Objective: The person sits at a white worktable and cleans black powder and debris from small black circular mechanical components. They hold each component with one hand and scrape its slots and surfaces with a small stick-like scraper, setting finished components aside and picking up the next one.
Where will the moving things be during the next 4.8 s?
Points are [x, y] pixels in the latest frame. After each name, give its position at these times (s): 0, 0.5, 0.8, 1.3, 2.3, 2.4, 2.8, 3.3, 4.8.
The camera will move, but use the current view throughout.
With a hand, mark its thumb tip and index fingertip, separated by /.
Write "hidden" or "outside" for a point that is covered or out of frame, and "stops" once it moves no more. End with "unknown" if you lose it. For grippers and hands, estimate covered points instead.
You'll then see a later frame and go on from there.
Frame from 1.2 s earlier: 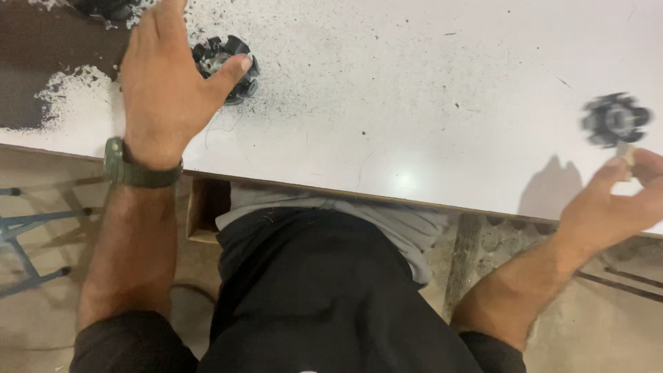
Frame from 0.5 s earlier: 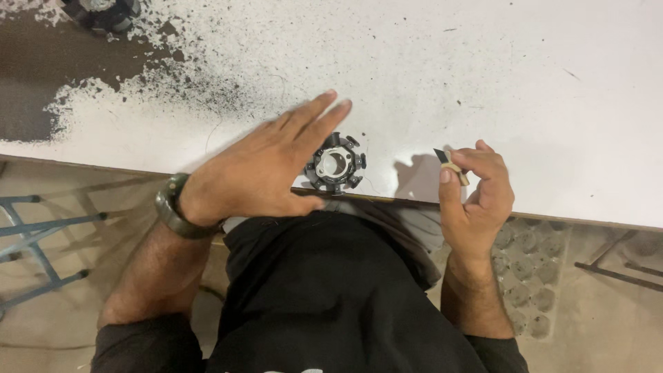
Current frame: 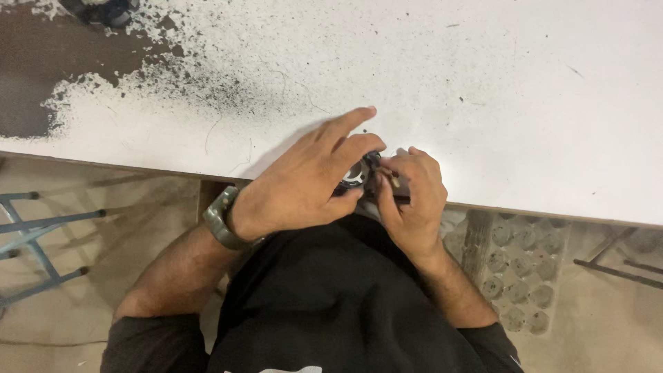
left hand: [350, 197]/[373, 146] [355, 169]/[350, 155] [359, 175]/[351, 160] [356, 175]/[351, 165] [355, 163]/[343, 135] [355, 166]/[350, 138] [348, 164]/[347, 156] [352, 166]/[352, 153] [353, 158]/[354, 147]
right hand: [383, 174]/[387, 163] [375, 177]/[380, 165] [376, 177]/[379, 164] [371, 174]/[373, 163] [389, 166]/[393, 157] [383, 167]/[385, 156] [380, 165]/[384, 153] [375, 174]/[375, 165] [376, 177]/[379, 169]

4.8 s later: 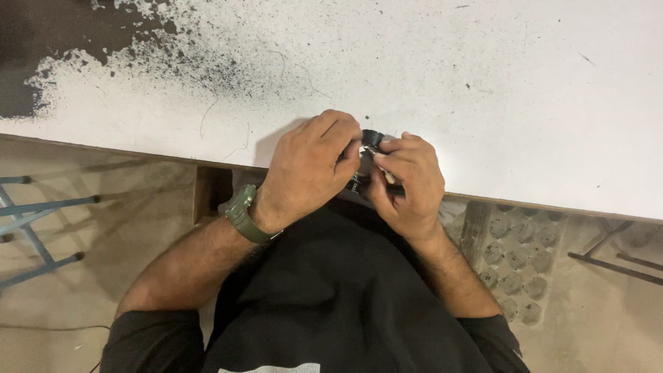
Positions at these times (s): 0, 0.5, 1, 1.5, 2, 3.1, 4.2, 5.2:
black circular slotted component: hidden [38, 27] [38, 27] [180, 72] [318, 115] [380, 151] [381, 152] [379, 157]
small scraper blade with tan handle: [384, 172] [384, 174] [389, 171] [407, 161] [425, 150] [404, 169] [405, 166] [407, 164]
left hand: [353, 146]/[355, 134] [349, 159]/[350, 140] [352, 169]/[354, 155] [122, 21]/outside [325, 153]/[325, 51] [375, 153]/[373, 139] [377, 153]/[374, 142] [371, 142]/[373, 133]
right hand: [376, 166]/[380, 158] [376, 167]/[378, 160] [388, 167]/[386, 159] [652, 168]/[658, 169] [433, 155]/[439, 145] [393, 163]/[401, 152] [398, 162]/[399, 152] [397, 158]/[399, 147]

